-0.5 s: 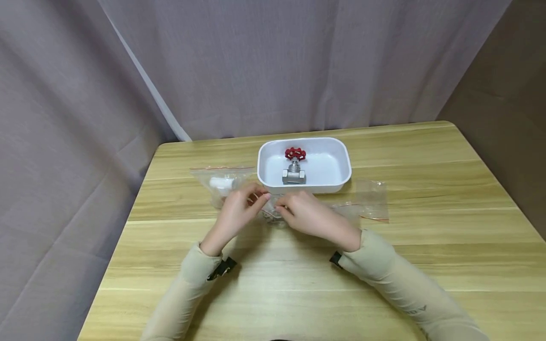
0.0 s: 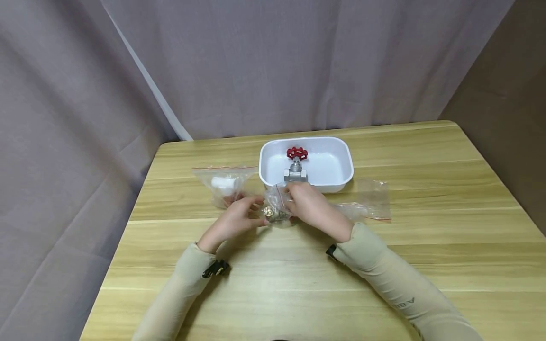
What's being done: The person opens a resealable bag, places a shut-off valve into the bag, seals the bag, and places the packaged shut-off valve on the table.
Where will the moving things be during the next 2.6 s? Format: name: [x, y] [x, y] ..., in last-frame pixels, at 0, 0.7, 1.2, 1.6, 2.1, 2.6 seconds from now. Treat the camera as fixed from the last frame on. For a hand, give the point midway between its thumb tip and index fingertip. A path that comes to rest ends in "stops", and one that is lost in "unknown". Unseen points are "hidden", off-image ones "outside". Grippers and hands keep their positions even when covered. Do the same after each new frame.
right hand: [294, 197] [296, 203] [296, 203] [296, 206] [288, 209] [288, 212]

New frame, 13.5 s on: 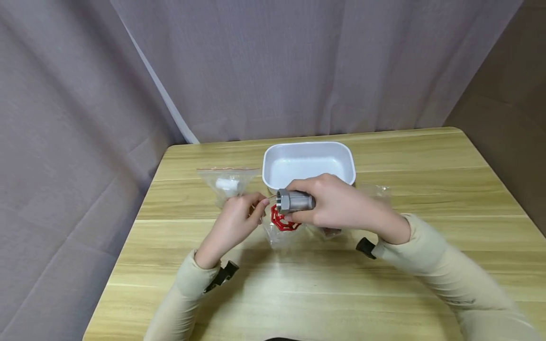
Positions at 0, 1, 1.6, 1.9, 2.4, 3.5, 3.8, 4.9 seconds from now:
large clear resealable bag: [282, 230] [277, 236] [277, 231] [277, 228] [277, 227] [279, 228] [280, 227] [276, 216]
steel shut-off valve with red handwheel: [290, 207] [284, 231] [284, 226] [280, 226] [281, 227] [280, 228] [279, 227] [276, 216]
left hand: [278, 204] [289, 215] [284, 214] [279, 225] [279, 241] [275, 238] [270, 233] [259, 204]
right hand: [296, 210] [288, 231] [285, 223] [290, 215] [291, 211] [297, 210] [300, 208] [305, 201]

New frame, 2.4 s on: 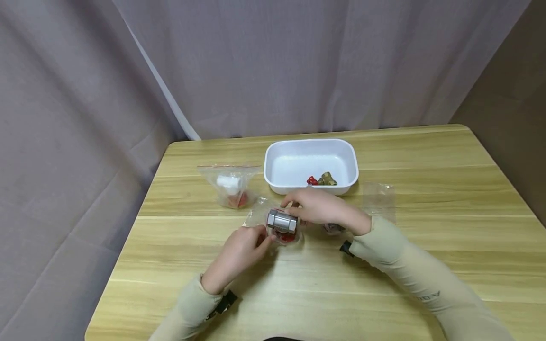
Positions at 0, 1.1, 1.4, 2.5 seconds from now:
large clear resealable bag: [278, 225] [280, 227] [281, 226] [276, 215]
steel shut-off valve with red handwheel: [282, 225] [281, 227] [280, 226] [276, 215]
left hand: [280, 240] [276, 237] [270, 232] [259, 203]
right hand: [292, 209] [298, 209] [302, 206] [306, 200]

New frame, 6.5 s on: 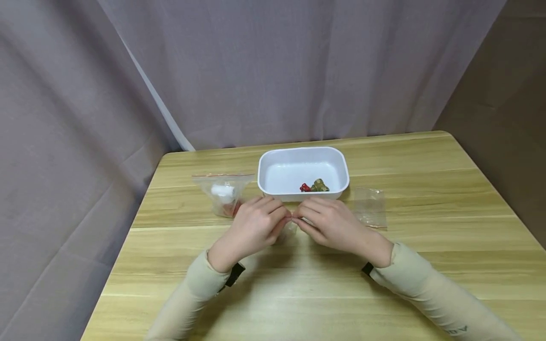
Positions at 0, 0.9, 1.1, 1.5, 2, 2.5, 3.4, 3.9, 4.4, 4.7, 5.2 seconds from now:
large clear resealable bag: [287, 230] [281, 225] [280, 226] [279, 228] [279, 228] [280, 228] [274, 226] [273, 226] [270, 225] [263, 221] [263, 221]
left hand: [298, 216] [287, 216] [287, 217] [289, 219] [289, 219] [285, 220] [258, 221] [253, 222] [246, 216] [237, 210] [244, 214]
right hand: [303, 220] [304, 220] [302, 220] [298, 220] [300, 220] [304, 223] [307, 223] [308, 223] [301, 222] [293, 220] [289, 213]

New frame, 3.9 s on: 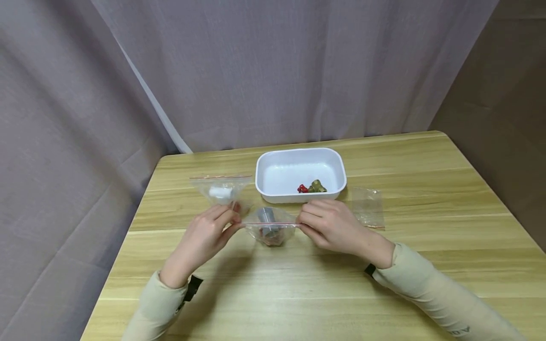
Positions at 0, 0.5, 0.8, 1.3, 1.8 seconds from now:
large clear resealable bag: [271, 227] [268, 226] [261, 222] stops
left hand: [251, 223] [244, 217] [236, 212] [242, 215] [254, 214]
right hand: [306, 224] [299, 222] [291, 220] [287, 214] [288, 215]

